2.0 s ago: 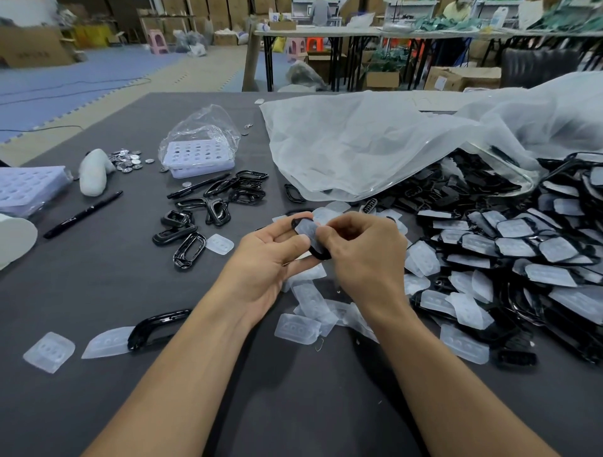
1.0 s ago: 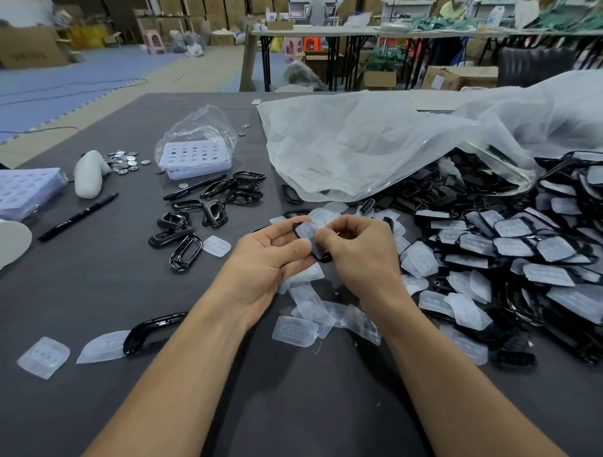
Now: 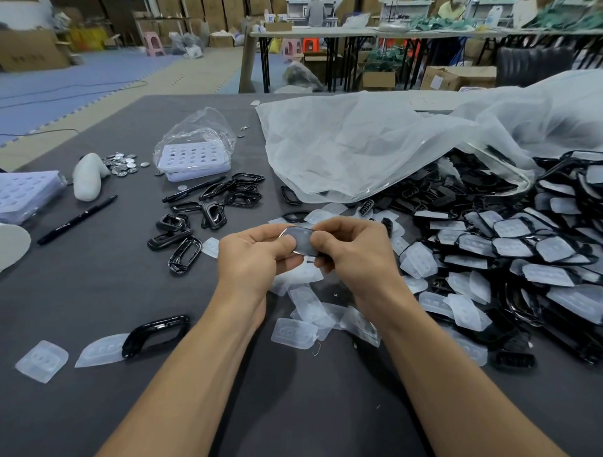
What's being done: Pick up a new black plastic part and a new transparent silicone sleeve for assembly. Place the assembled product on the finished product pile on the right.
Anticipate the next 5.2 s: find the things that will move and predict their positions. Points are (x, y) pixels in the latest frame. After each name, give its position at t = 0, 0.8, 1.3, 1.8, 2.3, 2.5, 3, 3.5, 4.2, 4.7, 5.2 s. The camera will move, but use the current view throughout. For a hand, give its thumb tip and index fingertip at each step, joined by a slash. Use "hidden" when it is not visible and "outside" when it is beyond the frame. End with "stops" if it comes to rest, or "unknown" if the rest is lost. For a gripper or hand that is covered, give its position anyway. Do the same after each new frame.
translucent silicone sleeve: (301, 240) (306, 242) (308, 246) (309, 246) (309, 242) (308, 245) (307, 244) (310, 249) (302, 249) hidden hidden
small black button insert: hidden hidden hidden hidden hidden hidden hidden hidden (373, 225) (373, 225) (354, 224)
left hand: (292, 243)/(293, 230) (292, 242)/(300, 236) (293, 240)/(308, 241) (290, 256)/(307, 236) (297, 253)/(309, 243) (296, 255)/(306, 246) (301, 237)/(308, 237) (294, 242)/(297, 258) (301, 251)/(308, 231) (276, 252)/(295, 218) (237, 258)/(246, 207)
right hand: (312, 238)/(309, 240) (320, 239)/(313, 235) (321, 234)/(311, 238) (326, 242)/(309, 236) (326, 255)/(311, 232) (324, 256)/(309, 235) (321, 247)/(302, 235) (327, 242)/(308, 237) (307, 265)/(287, 225) (472, 238)/(450, 204) (374, 234)/(358, 223)

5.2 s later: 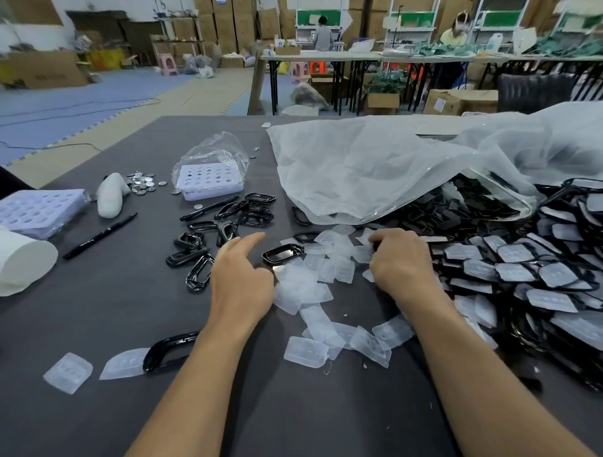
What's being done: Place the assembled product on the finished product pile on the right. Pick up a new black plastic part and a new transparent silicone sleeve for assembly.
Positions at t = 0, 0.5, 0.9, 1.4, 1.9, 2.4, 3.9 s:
glossy black plastic frame: (200, 273) (200, 273) (227, 242) (303, 268) (292, 261) (302, 258) (306, 258)
small black button insert: (363, 247) (345, 246) (317, 272) (321, 258) (323, 255) (312, 260) (308, 257)
left hand: (251, 277)/(260, 229) (255, 257)/(256, 220) (223, 252)/(225, 234) (310, 265)/(316, 249) (292, 251)/(297, 245) (298, 251)/(292, 243) (309, 262)/(308, 253)
right hand: (381, 256)/(366, 244) (351, 241)/(348, 243) (322, 265)/(316, 266) (324, 261)/(313, 252) (335, 257)/(331, 251) (313, 274)/(318, 264) (316, 261)/(309, 264)

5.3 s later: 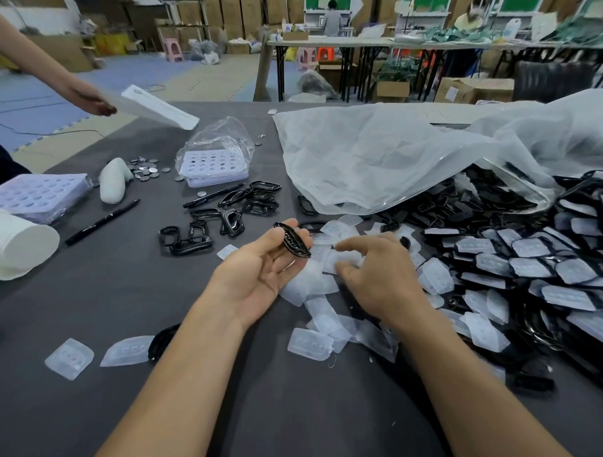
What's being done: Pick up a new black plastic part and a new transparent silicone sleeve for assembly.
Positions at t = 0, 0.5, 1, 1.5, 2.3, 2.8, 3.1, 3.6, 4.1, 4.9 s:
glossy black plastic frame: (293, 240) (293, 243) (303, 249) (304, 250) (303, 238) (319, 249) (322, 252) (324, 254) (325, 255) (328, 257)
small black button insert: (294, 241) (294, 244) (304, 250) (305, 251) (304, 239) (320, 249) (323, 252) (325, 255) (325, 255) hidden
translucent silicone sleeve: hidden (349, 248) (336, 254) (339, 257) (339, 243) (345, 235) (340, 238) (341, 238) (345, 234) (326, 252)
left hand: (282, 231)/(297, 223) (284, 233)/(299, 227) (293, 240)/(306, 233) (296, 240)/(310, 233) (294, 229)/(308, 217) (313, 248)/(323, 228) (315, 248)/(327, 230) (319, 253)/(328, 231) (317, 253)/(328, 233) (326, 272)/(333, 237)
right hand: (339, 259)/(334, 246) (356, 238)/(349, 246) (340, 246)/(345, 252) (348, 266)/(345, 243) (353, 249)/(345, 235) (351, 231)/(352, 225) (346, 247)/(350, 231) (338, 243)/(343, 233) (350, 229)/(353, 230) (324, 245)/(328, 246)

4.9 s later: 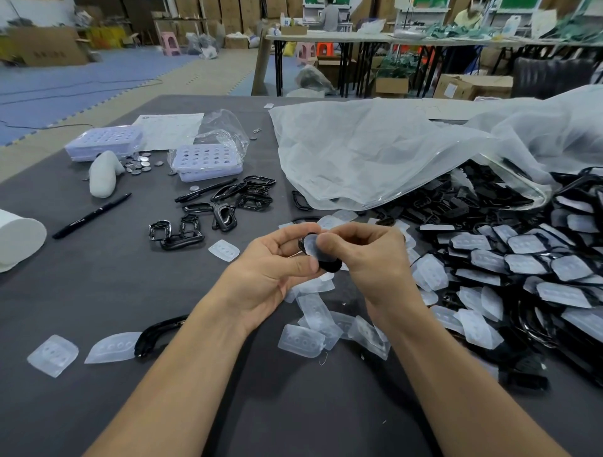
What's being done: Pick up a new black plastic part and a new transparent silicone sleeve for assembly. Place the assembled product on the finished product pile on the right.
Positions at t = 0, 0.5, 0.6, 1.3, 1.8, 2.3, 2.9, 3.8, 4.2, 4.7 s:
glossy black plastic frame: (320, 253) (316, 249) (315, 247) (318, 244) (314, 246) (313, 253) (315, 255) (427, 247) hidden hidden
translucent silicone sleeve: (318, 247) (312, 244) (310, 242) (312, 242) (311, 246) (313, 253) (315, 255) (424, 244) hidden hidden
small black button insert: hidden hidden hidden hidden (385, 223) (385, 223) (385, 223) (385, 223) (385, 223) (357, 242)
left hand: (318, 268)/(326, 232) (319, 267)/(325, 231) (319, 266)/(325, 229) (306, 251)/(314, 229) (294, 247)/(301, 232) (304, 246)/(313, 235) (295, 248)/(312, 239) (289, 247)/(295, 226) (312, 270)/(309, 243) (298, 249)/(301, 262)
right hand: (316, 240)/(320, 241) (310, 236)/(317, 243) (311, 233)/(326, 246) (320, 238)/(321, 241) (329, 250)/(315, 236) (326, 251)/(310, 242) (330, 248)/(315, 247) (431, 258)/(422, 238) (444, 255)/(403, 232) (388, 236)/(368, 230)

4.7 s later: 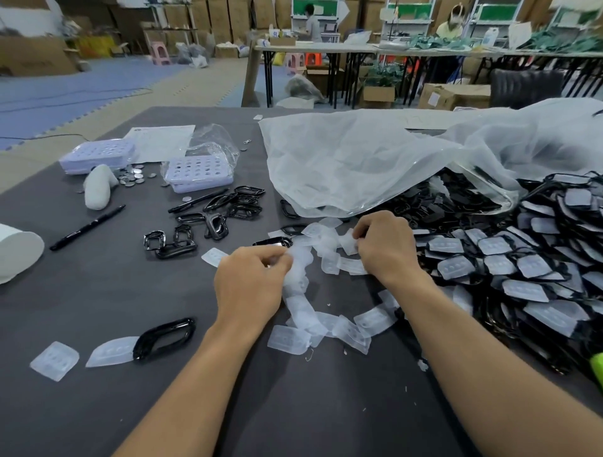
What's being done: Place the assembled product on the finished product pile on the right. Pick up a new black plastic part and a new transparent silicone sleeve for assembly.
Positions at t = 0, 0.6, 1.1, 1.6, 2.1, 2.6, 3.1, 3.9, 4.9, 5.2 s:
glossy black plastic frame: (176, 250) (176, 250) (176, 250) (176, 250) (230, 255) (288, 262) (284, 264) (285, 261) (292, 260) (298, 253)
small black button insert: (340, 248) (302, 274) (328, 270) (319, 253) (308, 251) (294, 252) (297, 261) (292, 258) (296, 258) (302, 252)
left hand: (286, 256)/(289, 269) (289, 246)/(287, 240) (267, 248)/(268, 233) (275, 242)/(270, 230) (196, 238)/(202, 235) (300, 260)/(275, 221) (305, 274)/(295, 250) (300, 271)/(304, 244) (309, 264)/(318, 232) (301, 265)/(300, 237)
right hand: (370, 241)/(352, 237) (295, 256)/(292, 261) (313, 252)/(321, 240) (312, 262)/(315, 238) (302, 257)/(303, 249) (294, 256)/(287, 253) (307, 255)/(305, 250) (309, 257)/(297, 254) (310, 253)/(298, 251) (316, 248)/(309, 245)

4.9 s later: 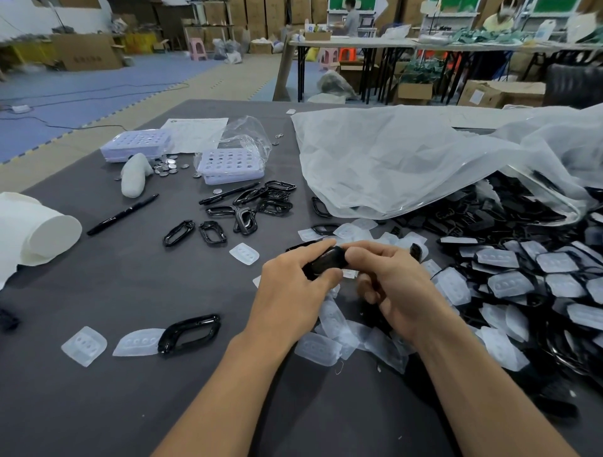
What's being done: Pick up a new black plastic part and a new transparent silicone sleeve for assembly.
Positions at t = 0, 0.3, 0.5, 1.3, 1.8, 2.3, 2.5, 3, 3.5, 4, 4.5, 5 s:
glossy black plastic frame: (326, 263) (331, 256) (333, 250) (318, 236) (283, 238) (287, 242) (283, 240) (293, 248) (314, 254) (328, 259) (325, 259) (326, 270)
small black button insert: (329, 261) (335, 254) (337, 248) (325, 228) (315, 246) (315, 246) (308, 245) (324, 242) (322, 252) (329, 255) (325, 255) (326, 267)
left hand: (343, 269)/(357, 235) (333, 269)/(334, 239) (331, 265)/(328, 241) (328, 245)/(319, 220) (283, 243)/(286, 233) (286, 248)/(289, 235) (282, 246)/(285, 233) (293, 251)/(295, 236) (312, 254)/(324, 237) (328, 269)/(339, 246) (325, 256)/(339, 235) (320, 259)/(331, 254)
right hand: (344, 256)/(332, 253) (350, 251)/(343, 247) (359, 242)/(342, 245) (344, 253)/(337, 238) (354, 249)/(340, 234) (336, 240)/(334, 238) (313, 255)/(314, 250) (333, 244)/(326, 241) (329, 250)/(331, 243) (332, 245)/(332, 252) (328, 255)/(327, 250) (324, 266)/(327, 261)

